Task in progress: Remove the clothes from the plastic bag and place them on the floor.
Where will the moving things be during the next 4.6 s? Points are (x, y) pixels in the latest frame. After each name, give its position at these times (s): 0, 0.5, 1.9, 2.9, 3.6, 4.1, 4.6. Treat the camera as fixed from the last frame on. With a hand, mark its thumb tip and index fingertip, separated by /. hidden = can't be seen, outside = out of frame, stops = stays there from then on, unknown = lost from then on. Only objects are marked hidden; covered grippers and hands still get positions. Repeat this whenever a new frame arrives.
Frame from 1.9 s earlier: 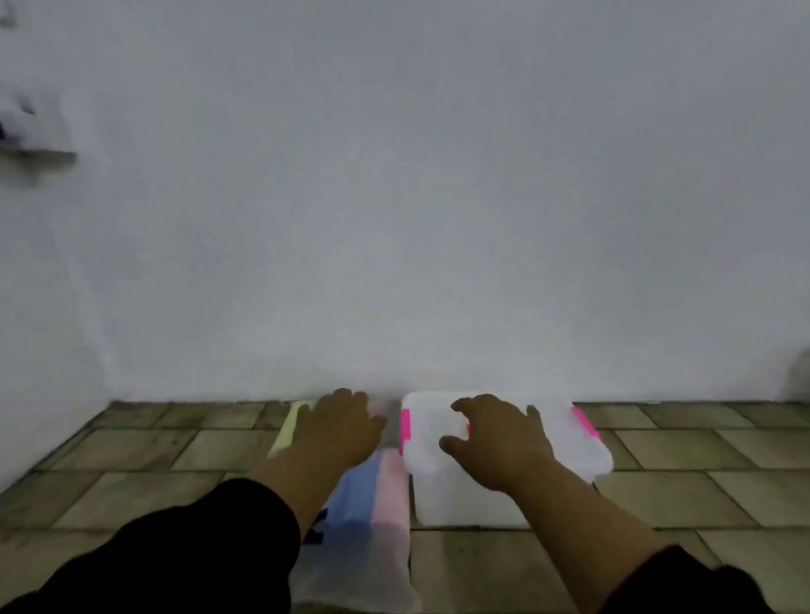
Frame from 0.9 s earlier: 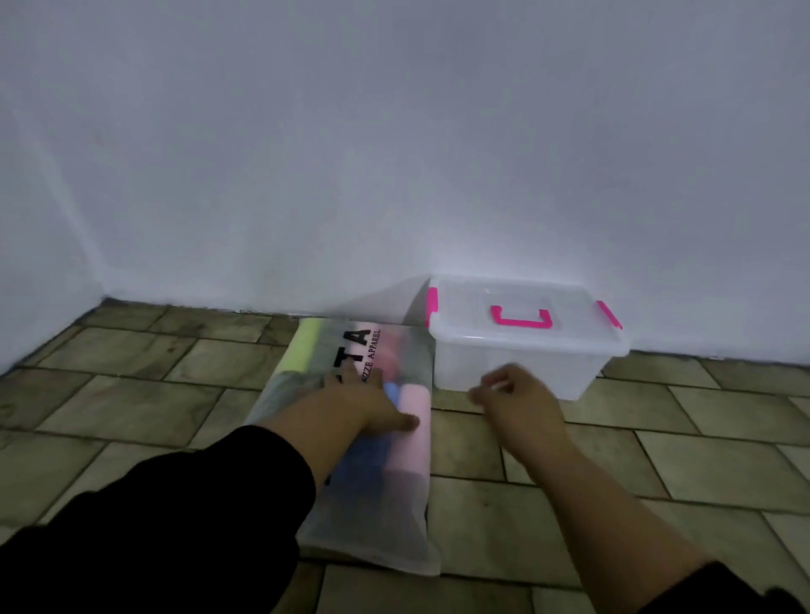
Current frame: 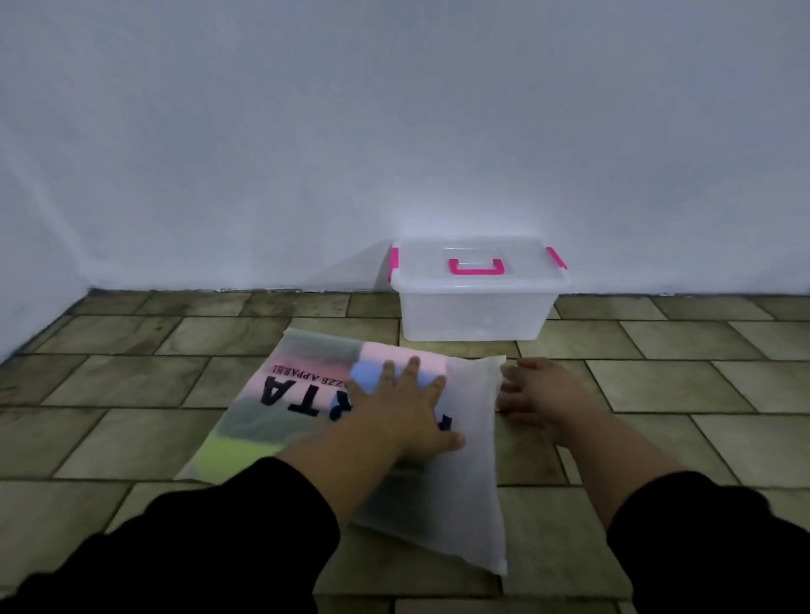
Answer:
translucent plastic bag with black lettering: (361, 437) (345, 414) (342, 412) (335, 413) (347, 412) (338, 418) (326, 418)
blue rolled cloth: hidden hidden (384, 384) (371, 386) (412, 397) (412, 397) (404, 397)
blue rolled cloth: (380, 377) (382, 365) (372, 357) (375, 351) (381, 342) stops
dark green rolled cloth: hidden hidden (378, 423) hidden hidden (417, 434) (417, 434)
light pink rolled cloth: (402, 357) (382, 342) (378, 340) (381, 341) stops
dark green rolled cloth: (392, 506) hidden (359, 450) (392, 457) (360, 454) stops
light pink rolled cloth: (289, 390) (281, 392) (278, 386) (280, 385) (276, 378) stops
red rolled cloth: (308, 368) (298, 369) (286, 365) (292, 361) stops
dark green rolled cloth: (319, 347) (297, 349) (296, 347) (298, 345) stops
lime green rolled cloth: (237, 460) (260, 466) (260, 461) (241, 455) (232, 446) stops
left hand: (458, 440)/(437, 368) (438, 383)/(406, 339) (489, 478)/(477, 476) (465, 390)/(445, 407) (388, 372)/(377, 388) (393, 406)/(418, 360) (391, 409)/(399, 361)
right hand: (499, 371)/(506, 365) (484, 500)/(486, 507) (467, 352)/(478, 350) (459, 421)/(469, 435) (499, 448)/(512, 462) (429, 477)/(434, 496) (415, 405)/(415, 392)

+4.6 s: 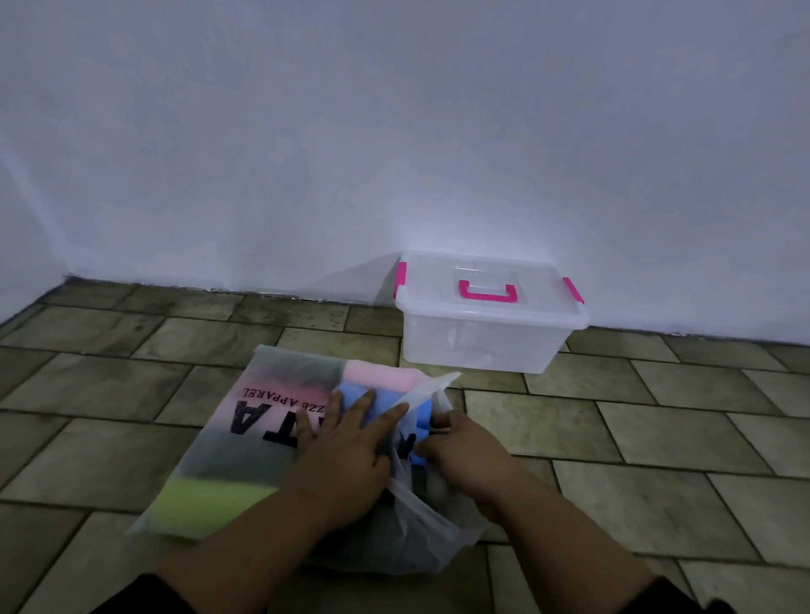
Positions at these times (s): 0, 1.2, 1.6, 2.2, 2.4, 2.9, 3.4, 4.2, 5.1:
translucent plastic bag with black lettering: (316, 456) (324, 461) (321, 458) (316, 457) (319, 456) (319, 457) (314, 457) (320, 459) (332, 459)
blue rolled cloth: (408, 441) (490, 397) (485, 391) stops
blue rolled cloth: (383, 401) (383, 401) (383, 401) (411, 411) (464, 428) (517, 397) (506, 409) stops
dark green rolled cloth: (417, 481) (417, 481) (417, 481) (417, 481) (417, 481) (417, 481) (419, 466) (554, 400) (547, 414)
light pink rolled cloth: (386, 377) (386, 377) (386, 377) (386, 377) (386, 377) (386, 377) (386, 377) (386, 377) (406, 426)
left hand: (388, 446)/(401, 392) (410, 462)/(403, 387) (407, 463)/(401, 385) (408, 458)/(399, 384) (405, 458)/(394, 383) (395, 459)/(395, 387) (389, 461)/(393, 392) (410, 449)/(398, 384) (405, 424)/(412, 378)
right hand: (416, 444)/(415, 428) (495, 437)/(511, 417) (427, 429)/(416, 410) (418, 447)/(423, 416) (498, 439)/(493, 412) (521, 432)/(536, 412) (407, 483)/(398, 459) (565, 422)/(575, 407) (403, 438)/(406, 405)

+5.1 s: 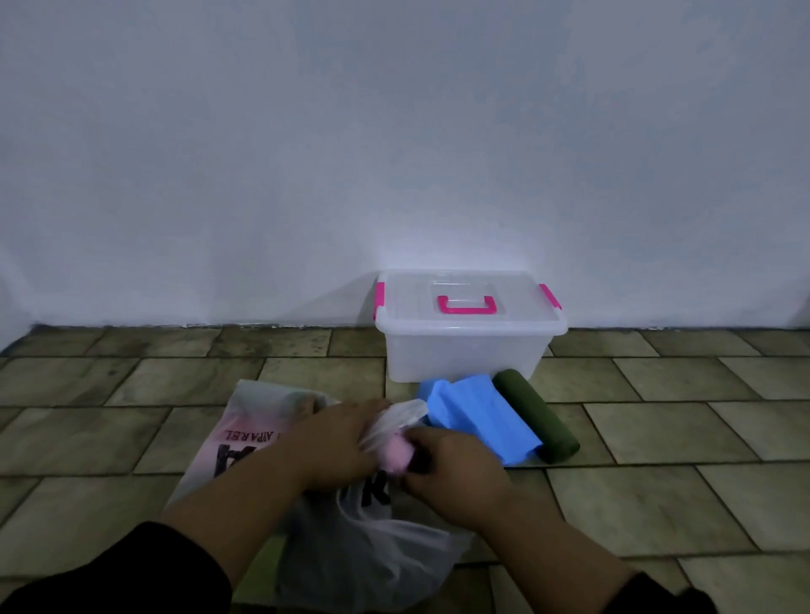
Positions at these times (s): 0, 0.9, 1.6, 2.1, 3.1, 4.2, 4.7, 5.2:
translucent plastic bag with black lettering: (323, 494) (317, 496) (313, 498) (307, 495) (307, 496) (324, 498) (341, 464) (313, 486)
light pink rolled cloth: (395, 452) (596, 397) (548, 419) stops
dark green rolled cloth: (332, 563) (332, 563) (332, 563) (407, 544) (525, 516) (544, 511) stops
light pink rolled cloth: (225, 456) (225, 456) (225, 456) (225, 456) (225, 456) (293, 462) (339, 424) (325, 450)
red rolled cloth: (247, 428) (247, 428) (247, 428) (247, 428) (247, 428) (300, 435) (322, 432) (343, 429)
dark green rolled cloth: (275, 401) (275, 401) (275, 401) (275, 401) (275, 401) (305, 401) (356, 367) hidden
dark green rolled cloth: (217, 505) (217, 505) (217, 505) (217, 505) (217, 505) (280, 512) (287, 493) (277, 502)
lime green rolled cloth: (259, 572) (259, 572) (259, 572) (259, 572) (259, 572) (248, 564) (246, 551) (215, 549)
left hand: (394, 449)/(398, 400) (388, 433)/(381, 386) (380, 574)/(398, 430) (389, 559)/(393, 437) (402, 530)/(376, 427) (234, 406)/(245, 420) (280, 317)/(290, 323) (201, 398)/(169, 390)
right hand: (393, 464)/(395, 428) (607, 420)/(616, 421) (446, 511)/(429, 506) (423, 537)/(408, 477) (529, 566)/(561, 537) (398, 557)/(457, 463) (397, 578)/(439, 469) (395, 571)/(438, 480)

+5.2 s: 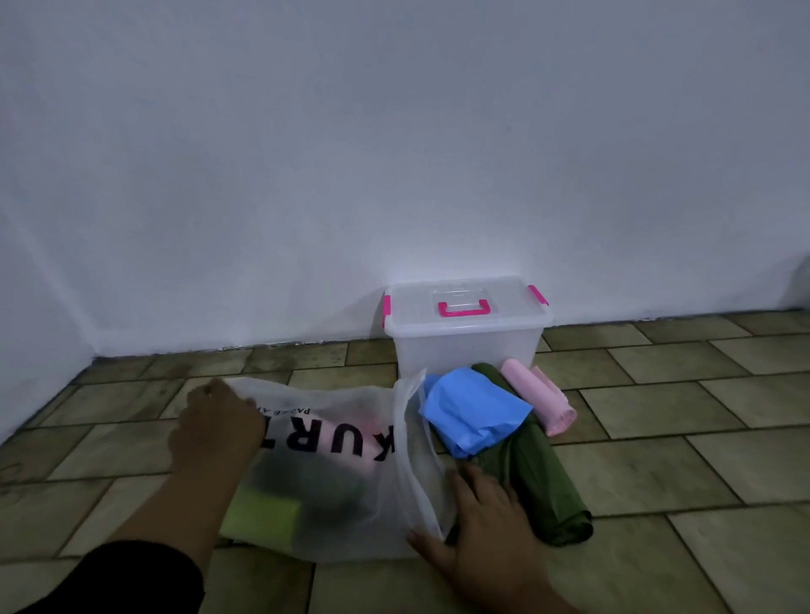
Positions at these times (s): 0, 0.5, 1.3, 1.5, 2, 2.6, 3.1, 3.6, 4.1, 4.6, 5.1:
translucent plastic bag with black lettering: (339, 466) (304, 468) (318, 484) (320, 483) (331, 479) (323, 480) (327, 478) (332, 475) (339, 476) (333, 476) (329, 474)
light pink rolled cloth: (348, 441) (370, 456) (394, 467) (398, 463) (522, 367) (481, 381) stops
red rolled cloth: (361, 413) (378, 423) (378, 423) (378, 423) (378, 423) (381, 430) (395, 422) (510, 370) (520, 378) stops
dark green rolled cloth: hidden hidden (324, 414) (324, 414) (324, 414) (324, 414) (324, 414) (324, 414) (385, 423) stops
dark green rolled cloth: (310, 481) hidden hidden hidden hidden hidden hidden hidden (332, 511) stops
lime green rolled cloth: (262, 518) (235, 499) stops
left hand: (243, 398)/(216, 394) (362, 440)/(356, 369) (364, 452)/(363, 403) (370, 456)/(360, 405) (372, 455)/(361, 404) (373, 446)/(358, 395) (373, 447)/(354, 395) (387, 438)/(371, 389) (365, 420)/(368, 394) (360, 429)/(371, 411) (363, 416)/(361, 397)
right hand: (411, 527)/(447, 459) (406, 542)/(434, 447) (391, 476)/(389, 441) (396, 471)/(389, 438) (537, 386)/(543, 367) (405, 439)/(395, 429) (413, 433)/(409, 410) (523, 387)/(537, 382) (411, 441)/(389, 423) (389, 438)/(378, 398) (387, 443)/(387, 414)

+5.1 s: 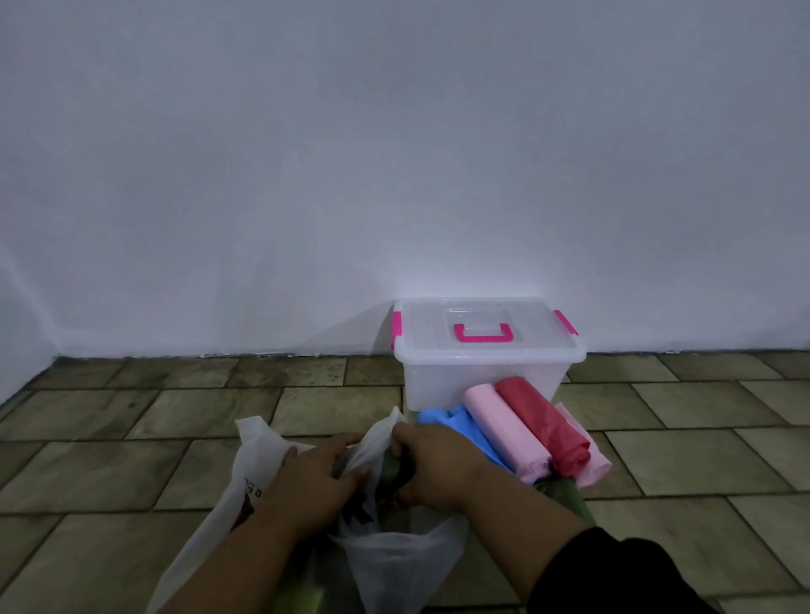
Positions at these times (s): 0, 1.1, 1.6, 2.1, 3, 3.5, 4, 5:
translucent plastic bag with black lettering: (323, 525) (326, 540) (315, 583) (344, 574) (315, 556) (251, 560) (263, 555) (292, 537)
dark green rolled cloth: (392, 472) (452, 446) (449, 449) (458, 437) stops
dark green rolled cloth: (329, 592) (329, 592) (329, 592) (329, 592) (436, 583) (422, 579) (522, 576) outside
lime green rolled cloth: (295, 599) (295, 599) (295, 599) (295, 599) outside outside outside (373, 605)
left hand: (366, 457)/(364, 430) (380, 480)/(355, 428) (378, 529)/(350, 459) (230, 485)/(234, 488) (192, 433)/(197, 428) (396, 549)/(373, 464) (362, 565)/(322, 479) (393, 567)/(355, 480)
right hand: (394, 493)/(395, 457) (487, 447)/(494, 419) (474, 476)/(491, 438) outside/(500, 527) outside/(468, 607) (428, 584)/(438, 548) (533, 591)/(540, 538) (387, 584)/(381, 526)

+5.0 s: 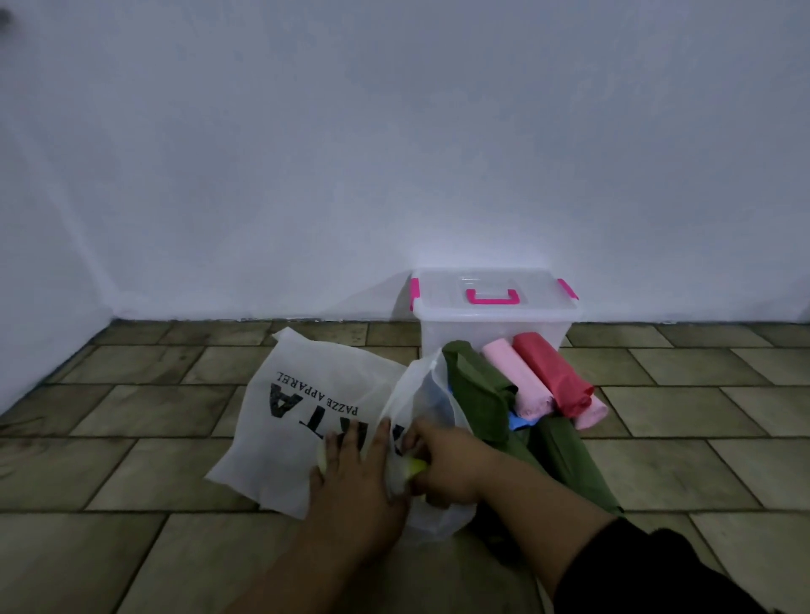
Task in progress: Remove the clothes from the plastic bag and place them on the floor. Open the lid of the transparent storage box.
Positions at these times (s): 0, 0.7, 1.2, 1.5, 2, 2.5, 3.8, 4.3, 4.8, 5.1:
translucent plastic bag with black lettering: (339, 430) (287, 420) (383, 348) stops
lime green rolled cloth: (405, 468) (533, 419) (490, 425) (501, 438) (476, 444) (469, 460) stops
translucent box lid with pink handle: (494, 295) (494, 295) (494, 295) (494, 295) (494, 295) (494, 295) (481, 287) (655, 305) (624, 368) (633, 367)
left hand: (414, 477)/(381, 410) (374, 407)/(305, 393) (482, 353)/(442, 323) (530, 466)/(456, 407) (507, 440)/(454, 410) (433, 264)/(407, 256) (400, 280)/(409, 289) (411, 307)/(404, 308) (412, 301)/(408, 295) (432, 358)/(426, 332)
right hand: (409, 488)/(403, 447) (552, 465)/(563, 433) (505, 467)/(516, 434) (558, 434)/(575, 418) (496, 465)/(503, 426) (554, 284)/(569, 291) (518, 309)/(512, 295) (621, 336)/(633, 330) (586, 383)/(590, 385) (593, 401)/(592, 383)

